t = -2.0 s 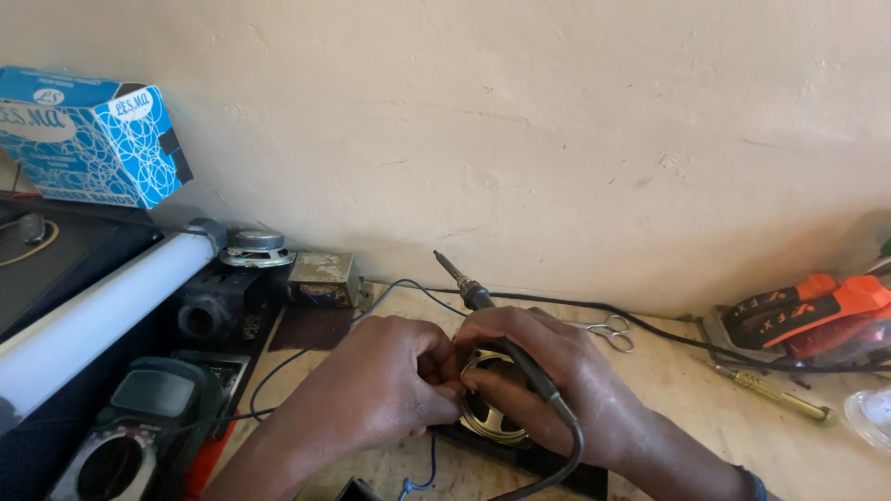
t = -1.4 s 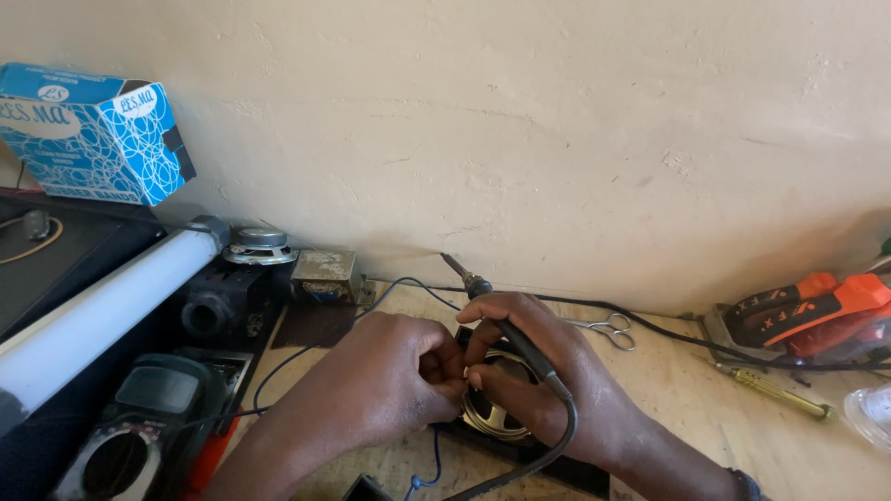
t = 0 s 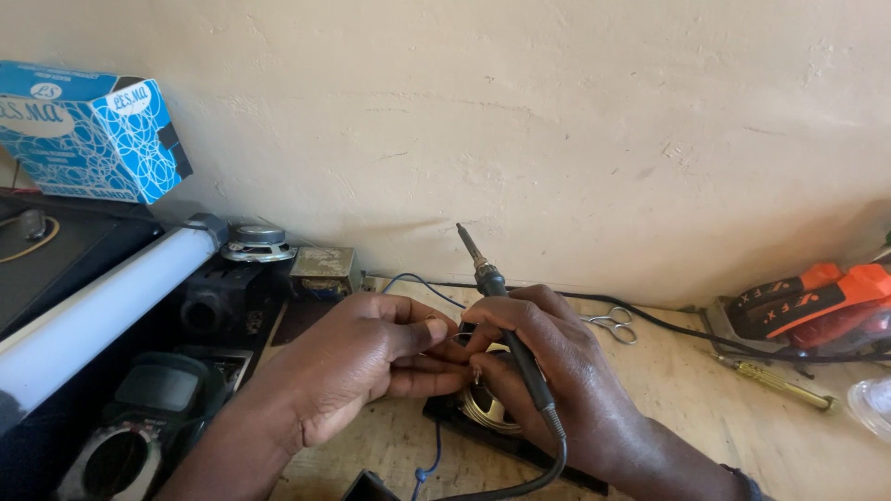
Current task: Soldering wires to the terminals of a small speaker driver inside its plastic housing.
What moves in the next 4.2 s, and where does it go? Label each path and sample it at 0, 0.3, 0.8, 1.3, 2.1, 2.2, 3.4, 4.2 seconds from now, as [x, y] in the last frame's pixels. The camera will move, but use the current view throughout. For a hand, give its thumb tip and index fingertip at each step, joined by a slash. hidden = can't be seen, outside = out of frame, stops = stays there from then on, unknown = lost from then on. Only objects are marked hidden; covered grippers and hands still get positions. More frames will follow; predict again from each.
black soldering iron: [511, 331] [604, 314] [648, 343] [632, 369] [612, 380] [613, 379] [602, 371] [623, 368]
right hand: [476, 352]/[466, 312] [576, 328]/[541, 261] [601, 338]/[583, 322] [564, 364]/[578, 357] [556, 382]/[563, 371] [556, 381]/[563, 370] [548, 374]/[557, 366] [572, 333]/[584, 346]

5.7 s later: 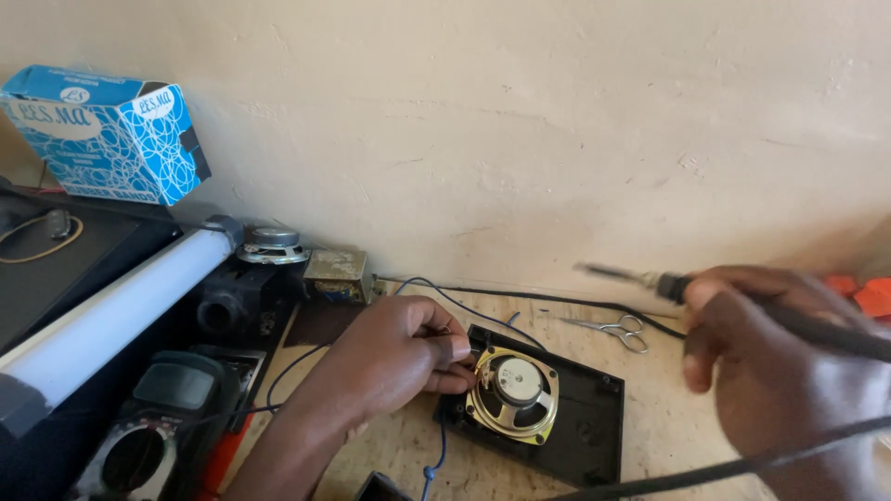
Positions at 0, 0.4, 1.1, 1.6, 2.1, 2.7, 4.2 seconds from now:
black soldering iron: [745, 306] [644, 389] [613, 419] [615, 416] [616, 424] stops
right hand: [703, 280]/[682, 297] [601, 375]/[593, 375] [560, 406]/[577, 399] [566, 399]/[577, 385] [562, 399]/[572, 389] [560, 408]/[564, 394] [556, 405]/[563, 394]

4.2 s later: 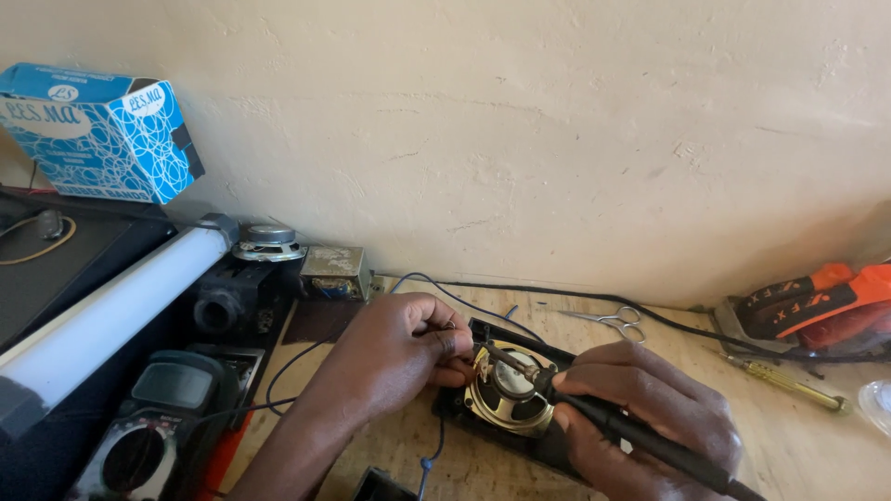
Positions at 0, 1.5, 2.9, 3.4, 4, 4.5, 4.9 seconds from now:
black soldering iron: [607, 416] [612, 391] [389, 264] [468, 229] [650, 357] [643, 361] [631, 371]
speaker driver in black plastic housing: [523, 404] [523, 404] [523, 404] [523, 392] [544, 395] [536, 378] [532, 375]
black cable with red plug: [276, 376] [277, 375] [271, 370] [264, 371] [295, 370] [399, 380] [399, 380]
left hand: [470, 337]/[473, 348] [466, 336]/[470, 346] [445, 432]/[444, 434] [442, 346]/[457, 380] [476, 308]/[477, 321] [476, 289]/[476, 307] [476, 301]/[479, 317]
right hand: [554, 397]/[561, 386] [567, 385]/[563, 373] [355, 286]/[358, 286] [421, 248]/[414, 244] [607, 359]/[596, 345] [597, 360]/[591, 339] [589, 372]/[580, 348]

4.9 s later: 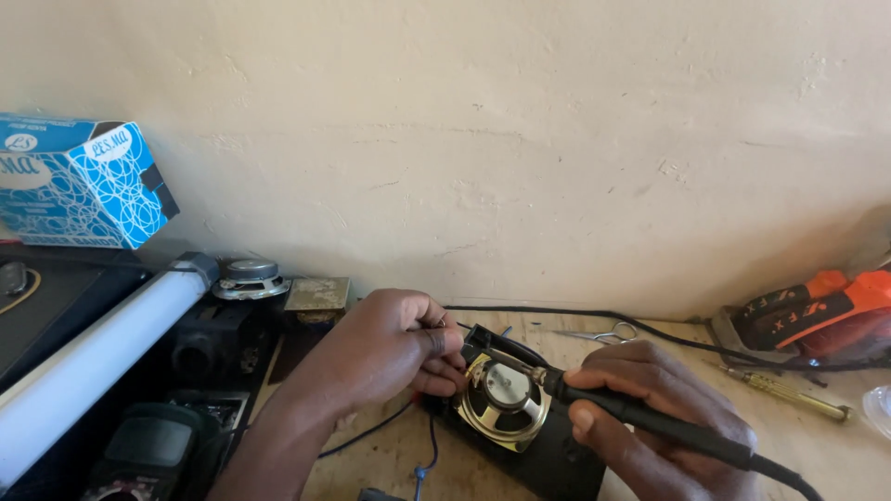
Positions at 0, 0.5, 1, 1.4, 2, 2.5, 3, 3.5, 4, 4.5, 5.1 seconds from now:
black soldering iron: [620, 406] [609, 413] [604, 407] [599, 407] [598, 409] [598, 409] [599, 408] [604, 406] [609, 405] stops
left hand: [460, 335]/[463, 351] [457, 342]/[465, 357] [455, 342]/[464, 355] [454, 343]/[465, 357] [454, 344]/[463, 354] [458, 343]/[462, 356] [456, 346]/[463, 357] [453, 337]/[463, 350] [455, 332]/[463, 348] [421, 323]/[417, 333] [400, 331]/[398, 354]
right hand: [576, 410]/[567, 383] [567, 420]/[559, 387] [565, 416]/[553, 384] [559, 420]/[549, 388] [557, 419]/[547, 387] [559, 420]/[548, 389] [560, 420]/[549, 389] [565, 417]/[555, 388] stops

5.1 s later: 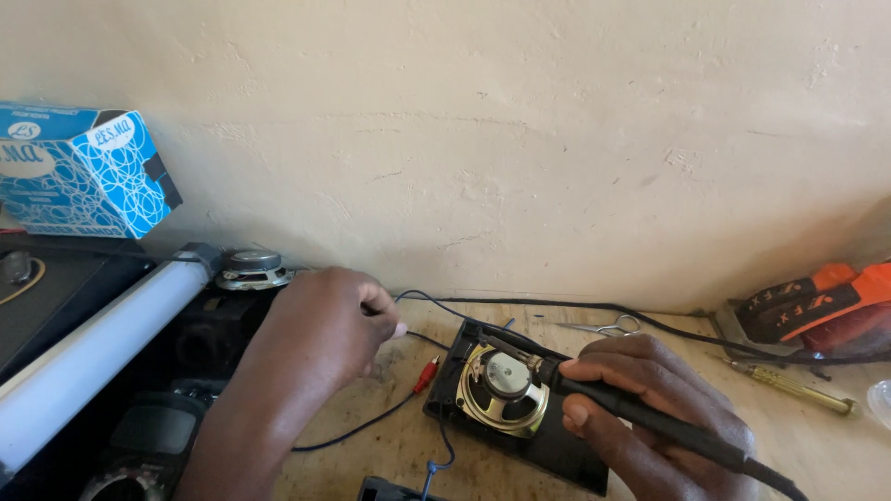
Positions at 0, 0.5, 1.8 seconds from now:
black soldering iron: [615, 399] [619, 395] [543, 254]
left hand: [404, 321]/[402, 344] [460, 369]/[452, 388] [460, 381]/[451, 405]
right hand: [570, 407]/[562, 375] [573, 399]/[567, 368] [533, 290]/[510, 280]

